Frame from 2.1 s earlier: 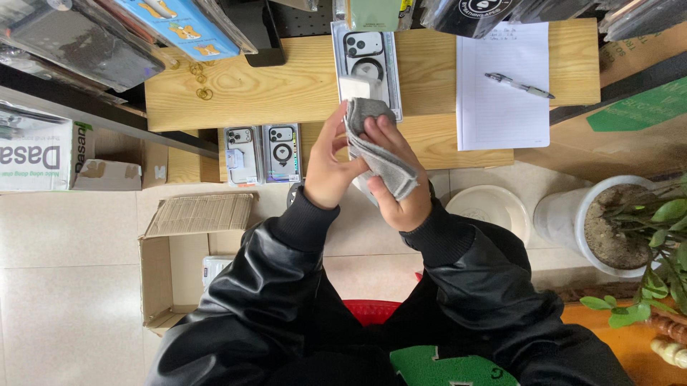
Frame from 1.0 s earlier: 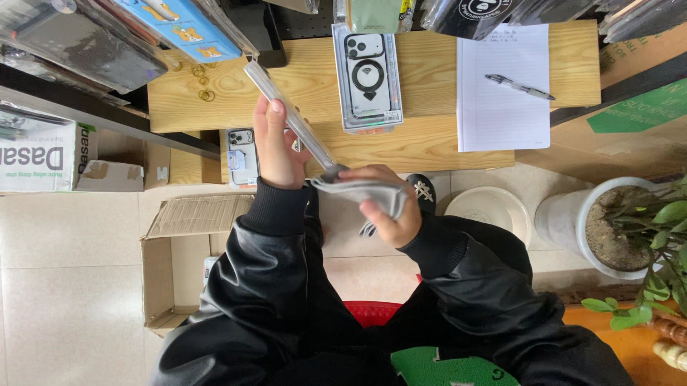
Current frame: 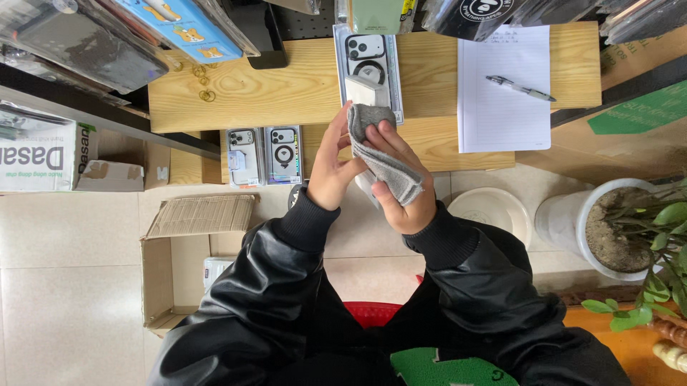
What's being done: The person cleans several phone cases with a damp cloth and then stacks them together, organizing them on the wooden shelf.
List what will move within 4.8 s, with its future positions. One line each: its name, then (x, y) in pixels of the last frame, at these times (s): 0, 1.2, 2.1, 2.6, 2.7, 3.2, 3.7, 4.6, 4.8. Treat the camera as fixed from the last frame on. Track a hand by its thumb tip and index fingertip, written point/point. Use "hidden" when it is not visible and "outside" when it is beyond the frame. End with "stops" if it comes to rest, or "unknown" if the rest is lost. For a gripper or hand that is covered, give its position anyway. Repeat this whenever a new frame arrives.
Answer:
phone case in clear and white box: (366, 139) (260, 121) (289, 143) (318, 155) (323, 159) (309, 156) (333, 164) (261, 141) (270, 132)
gray cleaning cloth: (383, 154) (371, 170) (377, 175) (406, 162) (406, 159) (393, 163) (406, 154) (378, 174) (392, 159)
left hand: (375, 158)/(349, 107) (231, 129)/(251, 99) (272, 185)/(259, 116) (341, 209)/(302, 114) (358, 212)/(301, 112) (368, 190)/(292, 114) (367, 216)/(331, 126) (320, 164)/(236, 108) (239, 136)/(270, 108)
right hand: (374, 189)/(366, 146) (398, 165)/(391, 151) (397, 170)/(375, 152) (420, 147)/(382, 123) (422, 144)/(384, 124) (412, 155)/(382, 135) (421, 142)/(391, 126) (404, 148)/(369, 137) (400, 180)/(400, 155)

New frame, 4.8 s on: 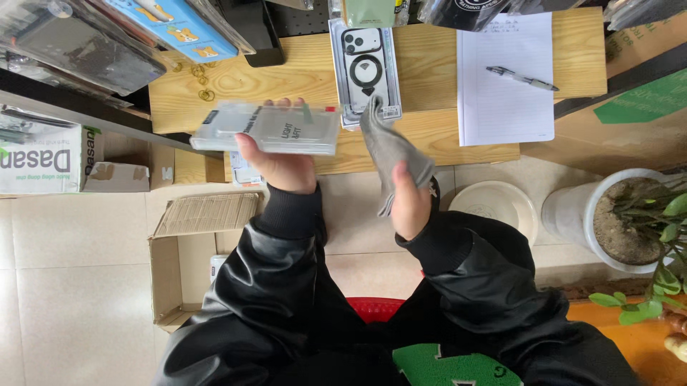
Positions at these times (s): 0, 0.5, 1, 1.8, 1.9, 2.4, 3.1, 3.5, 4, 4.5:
phone case in clear and white box: (268, 129) (304, 138) (283, 136) (298, 145) (303, 143) (270, 133) (324, 154) (279, 141) (313, 124) (372, 156)
gray cleaning cloth: (392, 154) (383, 147) (378, 174) (392, 156) (396, 154) (372, 172) (388, 162) (374, 170) (345, 177) (368, 153)
left hand: (238, 134)/(269, 105) (259, 141)/(309, 113) (267, 142)/(273, 110) (275, 162)/(303, 112) (280, 164)/(314, 108) (298, 154)/(247, 103) (372, 199)/(316, 113) (354, 163)/(265, 104) (279, 122)/(348, 108) (341, 135)/(373, 130)
right hand: (400, 176)/(400, 150) (376, 163)/(374, 126) (380, 192)/(387, 161) (400, 158)/(398, 131) (415, 151)/(415, 136) (392, 180)/(386, 162) (411, 142)/(372, 128) (398, 157)/(368, 143) (346, 235)/(319, 188) (352, 198)/(349, 147)

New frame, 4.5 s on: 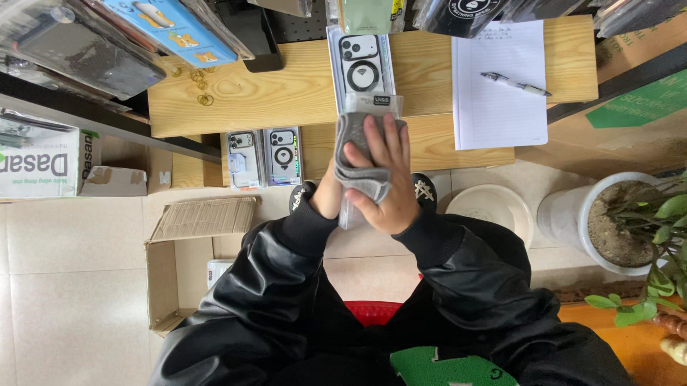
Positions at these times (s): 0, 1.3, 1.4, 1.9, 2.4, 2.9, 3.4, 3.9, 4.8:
phone case in clear and white box: (368, 159) (369, 150) (358, 139) (373, 153) (361, 145) (341, 136) (365, 153) (322, 127) (333, 133)
gray cleaning cloth: (365, 155) (421, 130) (419, 134) (429, 130) (418, 132) (411, 141) (421, 130) (411, 142) (393, 138)
left hand: (338, 139)/(369, 133) (391, 184)/(382, 126) (384, 174)/(368, 117) (389, 186)/(391, 134) (379, 173)/(373, 122) (367, 164)/(340, 103) (388, 182)/(380, 128) (350, 153)/(315, 95) (358, 159)/(334, 105)
right hand: (349, 200)/(346, 149) (430, 136)/(435, 115) (435, 142)/(436, 118) (433, 135)/(427, 107) (431, 132)/(418, 103) (426, 136)/(411, 110) (433, 136)/(423, 107) (432, 143)/(435, 119) (380, 163)/(371, 128)

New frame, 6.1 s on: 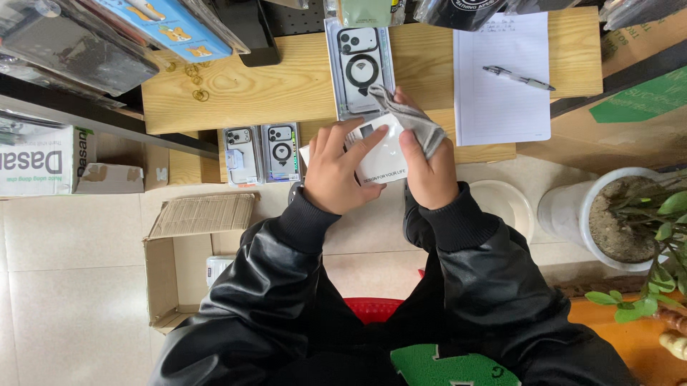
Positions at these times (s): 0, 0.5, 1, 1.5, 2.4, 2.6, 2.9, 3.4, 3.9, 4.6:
phone case in clear and white box: (360, 154) (333, 130) (337, 132) (328, 127) (332, 130) (331, 130) (346, 133) (378, 166) (365, 166) (378, 169)
gray cleaning cloth: (413, 122) (395, 133) (415, 138) (401, 141) (401, 144) (402, 144) (415, 139) (433, 130) (435, 135) (435, 138)
left hand: (379, 192)/(384, 134) (362, 160)/(335, 104) (364, 153)/(339, 108) (355, 149)/(334, 106) (363, 154)/(345, 110) (362, 155)/(344, 109) (374, 158)/(346, 113) (386, 213)/(391, 146) (372, 205)/(375, 134) (383, 219)/(388, 145)
right hand: (404, 133)/(396, 105) (390, 150)/(377, 125) (412, 138)/(398, 125) (395, 148)/(392, 128) (389, 151)/(391, 131) (397, 146)/(394, 129) (416, 133)/(403, 134) (468, 142)/(433, 101) (468, 139)/(436, 115) (469, 136)/(433, 116)

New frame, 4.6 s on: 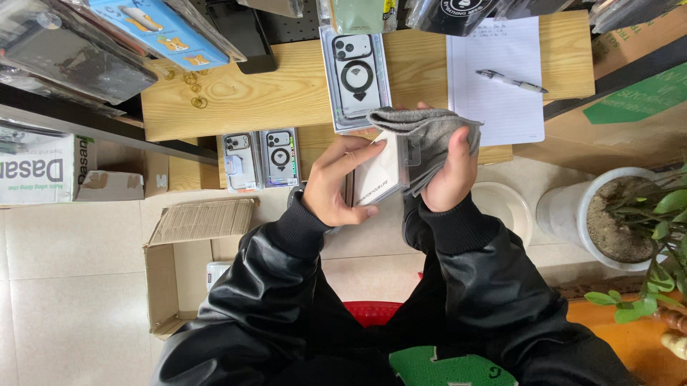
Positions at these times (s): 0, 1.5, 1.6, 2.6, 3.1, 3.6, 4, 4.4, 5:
phone case in clear and white box: (374, 172) (376, 167) (376, 167) (335, 136) (322, 127) (342, 146) (318, 125) (351, 141) (345, 140)
gray cleaning cloth: (429, 140) (433, 137) (433, 137) (396, 142) (406, 142) (396, 136) (399, 147) (415, 138) (413, 139)
left hand: (380, 220)/(383, 147) (389, 211)/(381, 142) (389, 210)/(381, 142) (364, 162)/(342, 119) (352, 153)/(320, 107) (371, 176)/(360, 128) (349, 152)/(312, 103) (376, 177)/(360, 123) (369, 171)/(353, 122)
right hand: (462, 138)/(427, 119) (463, 134)/(432, 114) (464, 133)/(433, 114) (390, 161)/(374, 130) (426, 141)/(415, 127) (387, 155)/(379, 120) (408, 148)/(394, 128) (445, 131)/(407, 105) (437, 129)/(404, 109)

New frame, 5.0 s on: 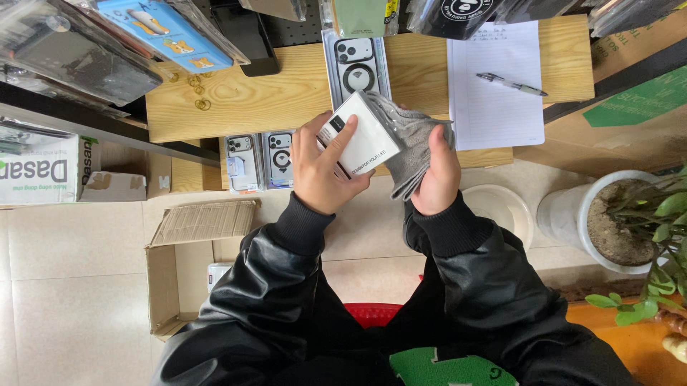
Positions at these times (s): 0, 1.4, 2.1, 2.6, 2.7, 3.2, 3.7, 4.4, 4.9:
phone case in clear and white box: (346, 142) (360, 152) (357, 152) (346, 146) (358, 152) (324, 130) (366, 150) (364, 180) (348, 163)
gray cleaning cloth: (412, 140) (426, 126) (425, 126) (437, 127) (438, 131) (397, 149) (418, 133) (376, 149) (343, 173)
left hand: (369, 172)/(354, 125) (379, 184)/(376, 137) (377, 184)/(374, 136) (366, 178)/(363, 130) (374, 183)/(378, 138) (352, 160)/(316, 110) (339, 144)/(326, 120) (357, 149)/(370, 129) (330, 149)/(357, 131)
right hand: (436, 131)/(403, 112) (477, 116)/(452, 83) (463, 124)/(433, 84) (475, 134)/(452, 95) (473, 152)/(452, 112) (409, 167)/(376, 131) (428, 154)/(424, 124) (366, 194)/(370, 133) (324, 225)/(312, 175)

